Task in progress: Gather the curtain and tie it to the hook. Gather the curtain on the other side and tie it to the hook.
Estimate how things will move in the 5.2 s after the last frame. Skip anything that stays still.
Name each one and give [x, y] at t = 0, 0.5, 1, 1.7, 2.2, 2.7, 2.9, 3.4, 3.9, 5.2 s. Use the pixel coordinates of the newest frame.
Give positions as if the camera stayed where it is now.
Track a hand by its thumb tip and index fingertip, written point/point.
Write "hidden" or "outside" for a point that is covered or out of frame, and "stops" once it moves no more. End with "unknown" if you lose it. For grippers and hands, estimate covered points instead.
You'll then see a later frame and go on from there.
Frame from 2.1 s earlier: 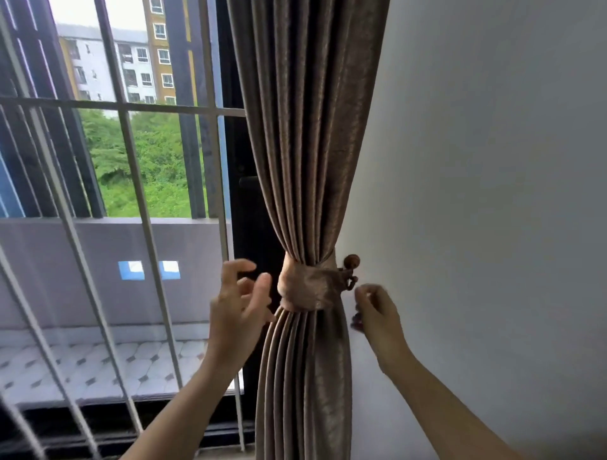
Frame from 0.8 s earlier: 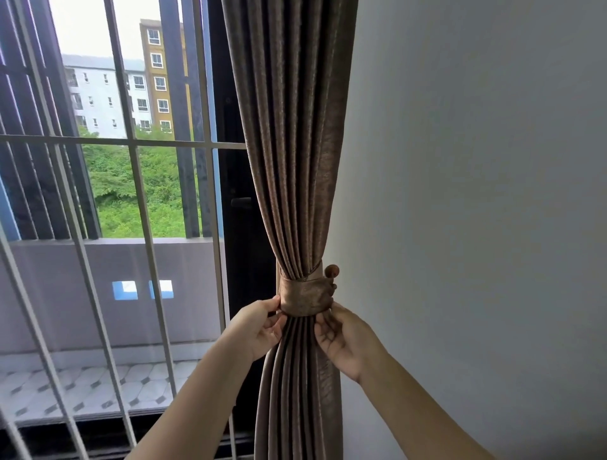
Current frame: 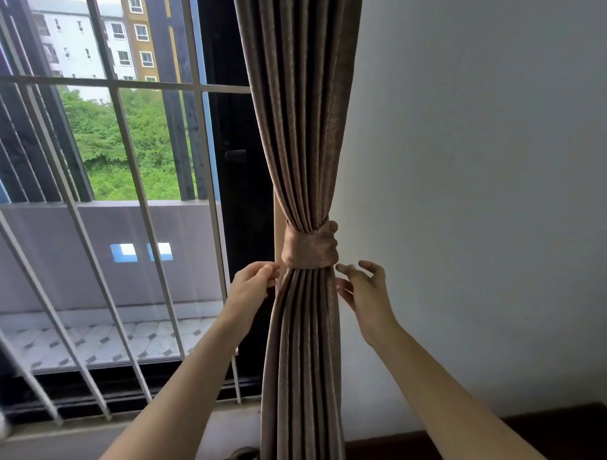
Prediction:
brown pleated curtain: [305, 204] [312, 280] [313, 278] [297, 277] [297, 277] hidden hidden hidden hidden hidden
left hand: [273, 268]/[285, 268] [289, 304]/[277, 316] [287, 306]/[278, 317] [180, 305]/[174, 271] [38, 278]/[34, 251] outside outside unknown
right hand: [343, 266]/[353, 261] [334, 288]/[345, 291] [338, 301]/[344, 310] [219, 315]/[226, 274] [71, 278]/[81, 237] outside outside outside unknown

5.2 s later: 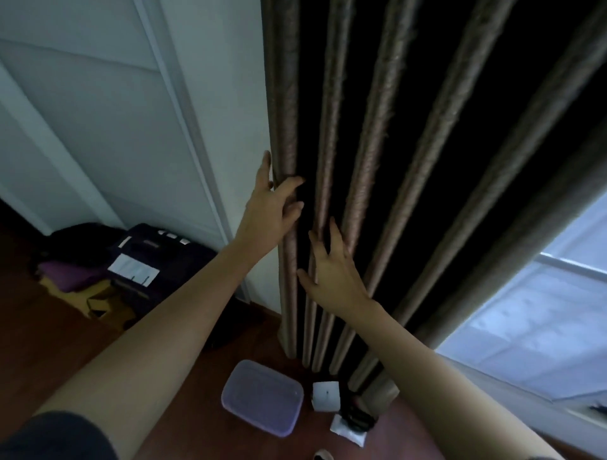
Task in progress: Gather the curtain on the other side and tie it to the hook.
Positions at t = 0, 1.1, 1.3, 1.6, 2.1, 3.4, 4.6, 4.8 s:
brown pleated curtain: [398, 180] [420, 198] [420, 197] [413, 203] [413, 201] [412, 212] stops
left hand: [298, 204]/[301, 180] [290, 220]/[291, 227] [301, 228]/[302, 235] [317, 241]/[323, 214] [323, 223]/[317, 207] [333, 221]/[329, 232] [328, 216]/[326, 226] [335, 218]/[338, 232]
right hand: [296, 269]/[311, 229] [285, 293]/[297, 256] [289, 297]/[299, 259] [295, 299]/[300, 260] [294, 302]/[298, 262] [309, 294]/[315, 264] [335, 289]/[340, 254] [328, 301]/[331, 270]

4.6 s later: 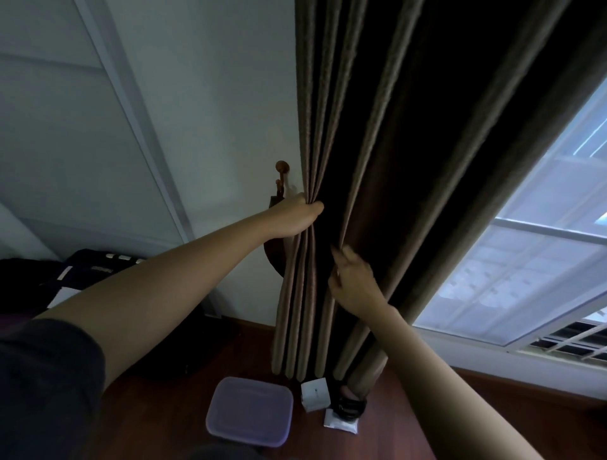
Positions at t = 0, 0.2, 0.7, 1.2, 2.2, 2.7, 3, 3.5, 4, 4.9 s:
brown pleated curtain: [379, 194] [382, 193] [388, 200] [391, 196] [401, 195] [407, 200] [396, 201] [363, 191] [364, 198] [356, 190]
left hand: [322, 204]/[321, 214] [328, 205]/[332, 218] [348, 219]/[341, 221] [341, 210]/[343, 217] [356, 214]/[364, 219] [370, 218]/[368, 222] [355, 211]/[361, 222] [350, 212]/[355, 222] [358, 209]/[364, 214] [342, 215]/[343, 219]
right hand: [332, 276]/[330, 243] [326, 290]/[322, 260] [320, 291]/[317, 267] [399, 222]/[409, 194] [333, 284]/[333, 264] [328, 301]/[327, 282] [444, 232]/[493, 215] [364, 270]/[354, 257] [350, 274]/[335, 254] [388, 210]/[364, 204]

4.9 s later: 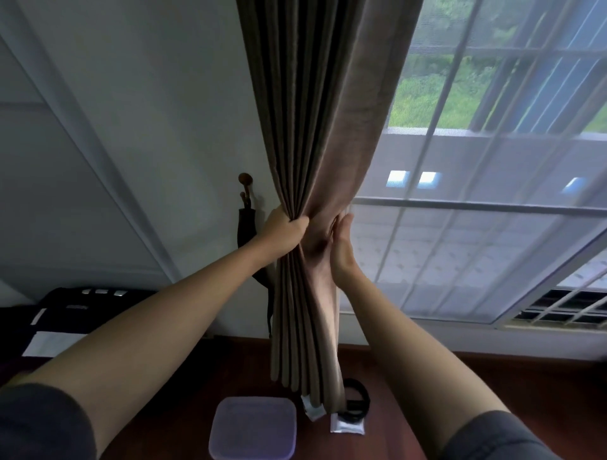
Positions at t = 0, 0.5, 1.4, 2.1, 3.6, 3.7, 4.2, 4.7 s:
brown pleated curtain: [313, 194] [317, 194] [329, 194] [225, 178] [261, 173] [280, 173] [319, 164] [320, 165]
brown fabric tieback: [249, 242] [249, 242] [249, 242] hidden [318, 229] [331, 229] [330, 247] [289, 256]
left hand: [302, 220]/[302, 224] [308, 211]/[302, 205] [361, 232]/[349, 214] [258, 213]/[252, 193] [287, 207]/[281, 188] [302, 206]/[290, 188] [339, 194]/[324, 187] [335, 194]/[323, 190]
right hand: [347, 209]/[326, 207] [351, 202]/[329, 194] [306, 252]/[300, 248] [286, 229]/[278, 225] [325, 235]/[342, 234] [334, 235]/[349, 232] [321, 247]/[321, 236] [297, 234]/[305, 229]

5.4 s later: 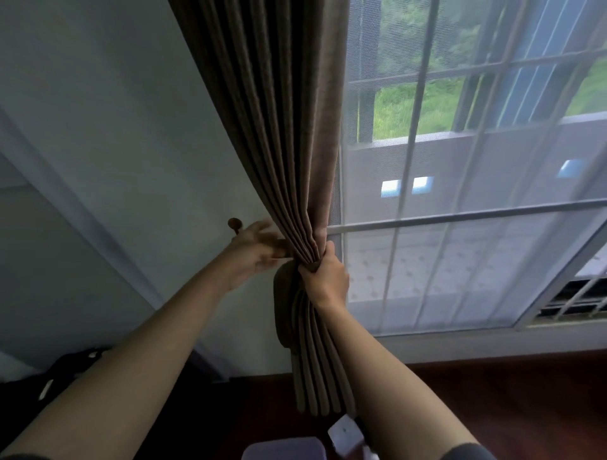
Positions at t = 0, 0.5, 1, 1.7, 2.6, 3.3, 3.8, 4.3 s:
brown pleated curtain: [303, 218] [298, 224] [299, 227] [303, 230] [298, 237] [288, 243] [287, 242] [295, 232]
brown fabric tieback: [287, 275] [286, 275] [286, 284] [307, 287] [305, 302] [299, 307] [298, 307] [303, 297]
left hand: [277, 259]/[278, 236] [280, 271]/[284, 266] [274, 276]/[272, 279] [291, 286]/[307, 270] [309, 297]/[322, 280] [280, 275]/[292, 270] [276, 280]/[281, 276] [283, 272]/[287, 271]
right hand: [302, 263]/[316, 256] [300, 282]/[313, 263] [299, 284]/[310, 266] [298, 285]/[311, 264] [310, 285]/[305, 269] [311, 291]/[313, 283] [308, 285]/[317, 281] [314, 268]/[314, 267]

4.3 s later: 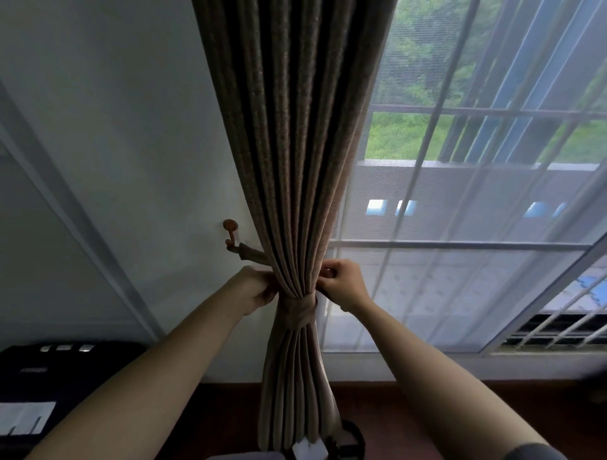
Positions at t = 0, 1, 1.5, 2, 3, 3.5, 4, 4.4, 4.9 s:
brown pleated curtain: [294, 242] [305, 244] [306, 246] [300, 238] [282, 229] [281, 227] [281, 230] [280, 226] [278, 226]
brown fabric tieback: [296, 309] [313, 300] [311, 307] [299, 291] [267, 266] [270, 268] stops
left hand: [277, 282]/[282, 281] [301, 291]/[295, 296] [324, 299]/[307, 314] [287, 290]/[286, 293] [220, 237]/[217, 231] [225, 236]/[225, 235] [223, 241]/[228, 254] [229, 250]/[231, 244] [228, 257]/[229, 252]
right hand: [308, 280]/[308, 280] [347, 332]/[352, 335] [316, 368]/[306, 335] [324, 289]/[330, 261] [260, 267]/[308, 244] [260, 267]/[307, 243] [261, 268]/[305, 243] [258, 275]/[301, 244] [273, 284]/[299, 242]

